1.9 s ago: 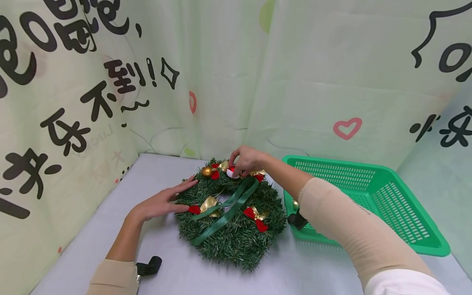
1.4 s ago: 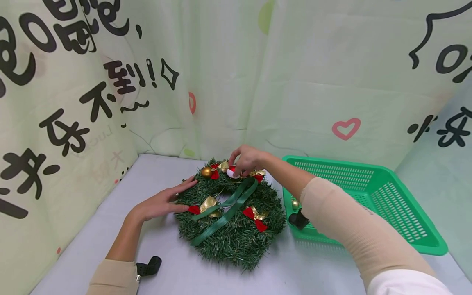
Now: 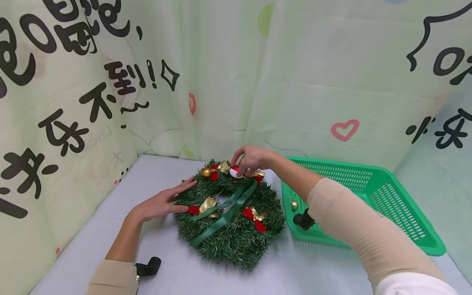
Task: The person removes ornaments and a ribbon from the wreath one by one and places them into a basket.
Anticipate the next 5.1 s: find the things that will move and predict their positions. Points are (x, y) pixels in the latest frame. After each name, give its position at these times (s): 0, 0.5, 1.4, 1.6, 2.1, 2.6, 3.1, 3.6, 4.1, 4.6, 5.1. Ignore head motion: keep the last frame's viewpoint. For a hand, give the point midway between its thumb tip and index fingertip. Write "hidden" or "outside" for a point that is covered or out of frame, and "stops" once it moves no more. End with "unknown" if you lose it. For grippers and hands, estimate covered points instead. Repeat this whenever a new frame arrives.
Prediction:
red and white ball ornament: (236, 171) (238, 167) (242, 169) (243, 168) (246, 168) (250, 169) (256, 166) (263, 165) (268, 164) (272, 164) (282, 168)
right hand: (241, 170) (243, 166) (247, 169) (248, 168) (251, 167) (255, 169) (261, 164) (268, 163) (272, 162) (277, 162) (287, 166)

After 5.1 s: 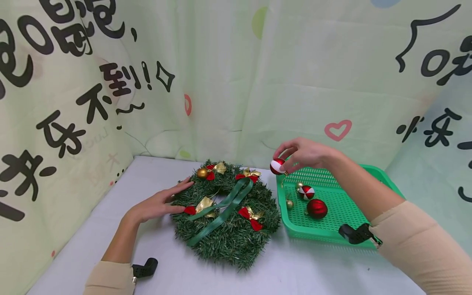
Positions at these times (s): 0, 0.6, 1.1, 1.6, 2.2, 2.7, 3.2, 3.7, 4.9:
red and white ball ornament: (277, 166) (289, 172) (293, 179) (293, 181) (292, 185) (293, 185) (293, 184) (293, 197) (293, 197)
right hand: (282, 164) (293, 169) (297, 175) (295, 178) (295, 182) (296, 182) (296, 182) (297, 181) (297, 175)

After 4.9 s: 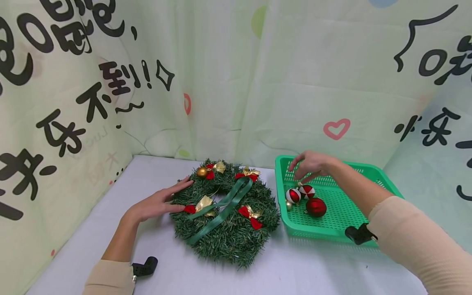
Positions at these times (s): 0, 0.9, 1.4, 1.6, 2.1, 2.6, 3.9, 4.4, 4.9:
right hand: (296, 174) (293, 163) (288, 160) (284, 158) (272, 157) (261, 156) (230, 159) (222, 162) (218, 162)

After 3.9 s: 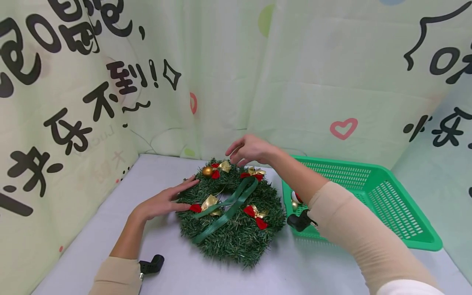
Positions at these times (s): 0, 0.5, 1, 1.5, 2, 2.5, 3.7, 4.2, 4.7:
right hand: (236, 158) (228, 161) (224, 162) (220, 162) (215, 166) stops

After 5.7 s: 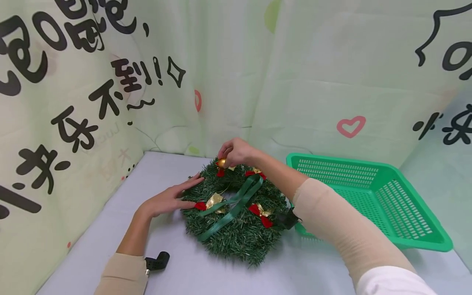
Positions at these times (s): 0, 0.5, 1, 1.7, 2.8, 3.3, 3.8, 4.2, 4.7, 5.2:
gold ball ornament: (222, 163) (230, 163) (236, 162) (243, 160) (259, 158) (267, 157) (277, 160) (288, 165) (304, 176) (311, 191)
right hand: (228, 163) (235, 163) (241, 161) (249, 159) (263, 157) (272, 157) (281, 159) (291, 164) (306, 175) (314, 188)

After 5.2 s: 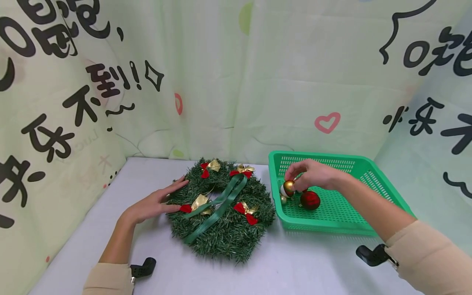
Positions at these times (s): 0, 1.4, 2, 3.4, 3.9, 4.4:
gold ball ornament: (289, 186) (292, 201) (292, 203) (304, 216) stops
right hand: (295, 184) (296, 200) (295, 202) (297, 197) (293, 192) (282, 180)

